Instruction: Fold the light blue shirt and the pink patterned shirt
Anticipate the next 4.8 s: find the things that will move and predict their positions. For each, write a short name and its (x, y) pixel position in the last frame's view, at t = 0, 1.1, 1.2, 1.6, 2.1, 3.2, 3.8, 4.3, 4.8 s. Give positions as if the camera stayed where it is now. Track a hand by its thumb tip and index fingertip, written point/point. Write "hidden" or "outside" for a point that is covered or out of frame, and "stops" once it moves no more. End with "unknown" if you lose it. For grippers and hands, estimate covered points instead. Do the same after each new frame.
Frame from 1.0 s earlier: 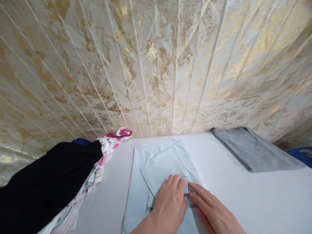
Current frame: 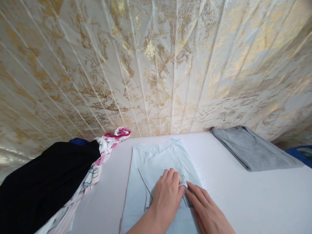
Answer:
light blue shirt: (163, 190) (164, 187) (164, 187) (164, 187) (166, 182) (166, 179) (164, 180) (162, 178) (164, 177)
left hand: (179, 186)/(181, 186) (200, 229)/(190, 194) (199, 228)/(189, 196) (198, 213)/(190, 182) (187, 198)/(190, 183) (189, 194)/(190, 184) (189, 192)/(190, 183) (189, 196)/(188, 183) (134, 148)/(137, 146)
right hand: (201, 209)/(182, 190) (192, 175)/(178, 166) (184, 174)/(173, 165) (187, 157)/(177, 151) (183, 137)/(181, 139) (180, 139)/(180, 140) (174, 138)/(175, 141) (178, 148)/(175, 143) (167, 187)/(164, 167)

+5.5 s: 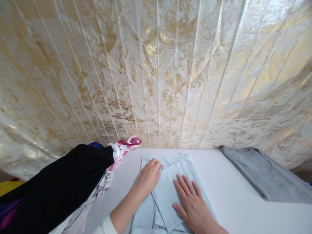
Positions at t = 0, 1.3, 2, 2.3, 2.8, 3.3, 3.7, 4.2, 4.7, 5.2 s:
light blue shirt: (171, 197) (172, 198) (174, 194) (175, 194) (175, 194) (176, 194) stops
left hand: (157, 169)/(161, 167) (177, 177)/(180, 178) (152, 166)/(158, 163) (154, 165)/(154, 165) (148, 161)/(148, 161) (149, 156)/(148, 158) (143, 162)/(141, 162) (139, 169)/(139, 171) (146, 219)/(153, 196) (144, 200)/(147, 183)
right hand: (173, 203)/(172, 181) (199, 189)/(190, 171) (187, 175)/(183, 174) (187, 174)/(183, 175) (167, 195)/(158, 179) (158, 204)/(155, 180) (157, 204)/(155, 180) (155, 202)/(152, 179) (145, 176)/(140, 165) (149, 179)/(144, 167)

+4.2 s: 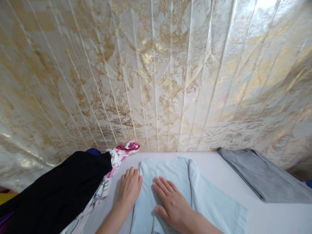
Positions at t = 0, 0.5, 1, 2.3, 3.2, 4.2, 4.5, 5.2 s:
left hand: (138, 175)/(138, 177) (146, 228)/(153, 203) (144, 208)/(146, 189) (139, 170)/(138, 174) (147, 179)/(147, 167) (154, 181)/(159, 180) (157, 182)/(154, 179) (171, 214)/(178, 199)
right hand: (154, 209)/(151, 185) (144, 182)/(139, 170) (148, 185)/(143, 173) (150, 166)/(149, 167) (152, 167)/(147, 163) (166, 169)/(169, 169) (184, 167)/(184, 164) (183, 183)/(178, 172)

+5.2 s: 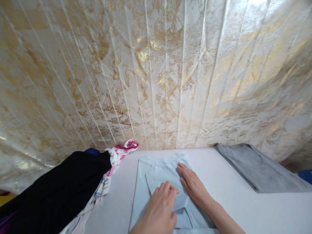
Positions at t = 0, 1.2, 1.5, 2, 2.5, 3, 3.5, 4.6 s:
left hand: (170, 208)/(177, 194) (182, 208)/(189, 206) (189, 210)/(189, 207) (186, 204)/(187, 205) (192, 224)/(193, 207) (195, 230)/(198, 214) (168, 202)/(171, 187) (182, 211)/(187, 203)
right hand: (182, 178)/(177, 168) (189, 177)/(180, 166) (194, 188)/(182, 177) (201, 209)/(181, 185) (211, 199)/(193, 187) (201, 198)/(190, 195) (194, 191)/(180, 182) (201, 206)/(183, 187)

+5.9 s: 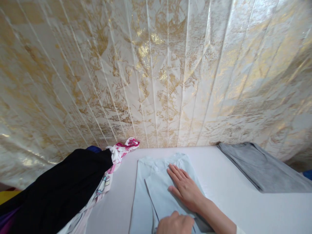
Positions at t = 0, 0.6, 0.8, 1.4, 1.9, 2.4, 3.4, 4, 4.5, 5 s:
light blue shirt: (171, 196) (170, 196) (170, 196) (170, 196) (170, 196) (170, 196) (170, 196) (170, 196) (172, 197) (166, 177)
left hand: (191, 224)/(191, 221) (173, 207)/(161, 181) (191, 212)/(186, 187) (197, 222)/(194, 193) (195, 222)/(193, 193) (157, 184)/(156, 169) (149, 204)/(152, 183) unknown
right hand: (169, 187)/(166, 170) (172, 184)/(171, 168) (180, 176)/(178, 164) (184, 169)/(181, 158) (174, 166)/(174, 155) (184, 176)/(181, 162) (196, 226)/(184, 199) outside (203, 181)/(205, 187) (184, 157)/(183, 152)

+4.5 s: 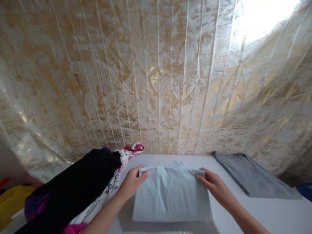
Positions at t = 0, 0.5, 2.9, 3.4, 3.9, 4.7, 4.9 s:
light blue shirt: (172, 194) (167, 180) (170, 200) (170, 206) (168, 197) stops
left hand: (151, 173)/(146, 178) (144, 168)/(144, 169) (149, 227)/(154, 214) unknown
right hand: (196, 177)/(198, 183) (183, 162)/(182, 157) (202, 232)/(189, 221) unknown

